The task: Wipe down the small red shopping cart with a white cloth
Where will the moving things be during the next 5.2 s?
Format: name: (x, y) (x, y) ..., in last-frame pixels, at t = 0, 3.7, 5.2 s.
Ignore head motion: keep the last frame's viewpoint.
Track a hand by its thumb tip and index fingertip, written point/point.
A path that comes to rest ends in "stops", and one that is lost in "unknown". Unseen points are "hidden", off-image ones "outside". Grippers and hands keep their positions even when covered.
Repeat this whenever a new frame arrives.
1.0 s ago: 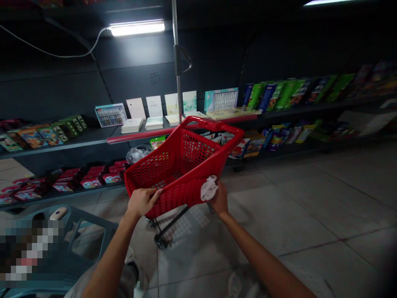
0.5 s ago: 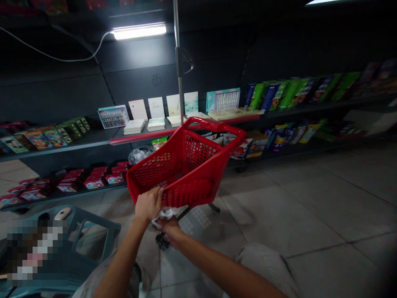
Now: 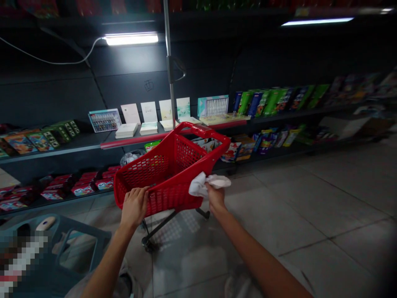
white cloth: (205, 184) (197, 186) (211, 171)
left hand: (148, 193)/(150, 188) (152, 192)/(149, 191) (163, 187)/(160, 182)
right hand: (205, 181)/(209, 179) (193, 182)/(196, 180) (199, 180)/(221, 162)

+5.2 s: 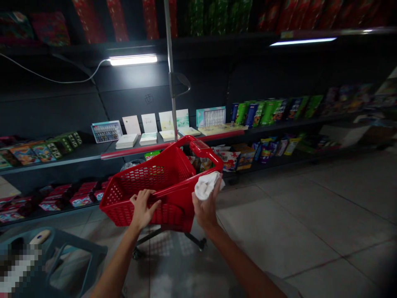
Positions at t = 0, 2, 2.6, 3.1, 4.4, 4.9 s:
small red shopping cart: (158, 189) (153, 190) (150, 191) stops
white cloth: (207, 185) hidden (198, 179) (195, 213) (178, 200) (163, 231)
left hand: (160, 200)/(157, 194) (164, 203)/(162, 195) (161, 202)/(157, 199) (160, 202)/(156, 200) (138, 195)/(137, 206) (163, 200)/(166, 195)

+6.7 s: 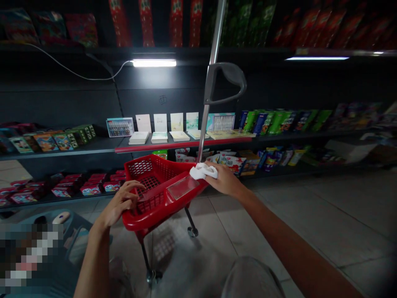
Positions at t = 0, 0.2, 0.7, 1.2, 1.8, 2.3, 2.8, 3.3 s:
small red shopping cart: (161, 192) (163, 192) (162, 189) (157, 190) (151, 191) (153, 184) (159, 185) (155, 188)
white cloth: (202, 171) (226, 138) (215, 143) (209, 182) (192, 159) (162, 197) (165, 192) (185, 186)
left hand: (132, 205)/(131, 211) (126, 203)/(133, 201) (152, 196)/(160, 189) (202, 219)/(204, 205) (178, 208)/(172, 222) (147, 198)/(142, 210) (141, 197)/(140, 207) (155, 196)/(154, 191)
right hand: (206, 172)/(201, 164) (230, 141)/(226, 137) (219, 138)/(218, 134) (210, 177)/(203, 172) (182, 146)/(182, 130) (159, 200)/(157, 194) (165, 196)/(161, 193) (185, 189)/(180, 184)

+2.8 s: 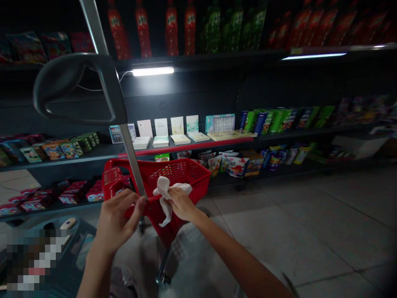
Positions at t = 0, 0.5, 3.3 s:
small red shopping cart: (160, 189) (158, 192) (164, 180)
white cloth: (167, 195) (187, 189) (158, 223)
left hand: (143, 201)/(142, 211) (157, 200)/(157, 195) (165, 191)/(160, 188)
right hand: (167, 199)/(163, 197) (187, 193)/(182, 187) (157, 217)/(156, 216)

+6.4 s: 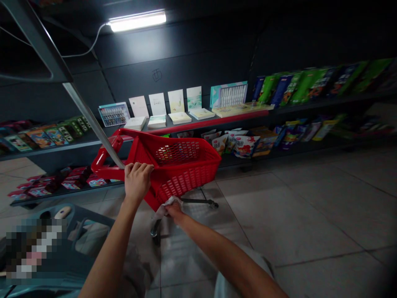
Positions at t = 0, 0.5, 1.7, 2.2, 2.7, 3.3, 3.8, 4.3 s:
small red shopping cart: (164, 168) (159, 169) (156, 170) (152, 171) (146, 174) (143, 173) stops
white cloth: hidden (208, 170) (219, 174) (218, 169) (210, 161) (207, 159) (207, 184) (207, 189)
left hand: (151, 171)/(155, 169) (149, 170)/(152, 169) (170, 179)/(171, 174) (173, 182)/(168, 182) (165, 188)/(156, 189) (161, 188)/(152, 191) (162, 186)/(153, 189) (163, 183)/(155, 188)

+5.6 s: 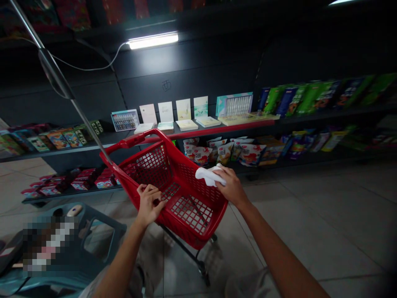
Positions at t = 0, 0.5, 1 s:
small red shopping cart: (174, 189) (182, 191) (183, 195)
white cloth: (210, 175) (207, 186) (193, 197)
left hand: (163, 199)/(159, 205) (158, 194)/(164, 188) (157, 187)/(158, 178)
right hand: (218, 180)/(212, 173) (217, 190)/(209, 184) (203, 197)/(194, 191)

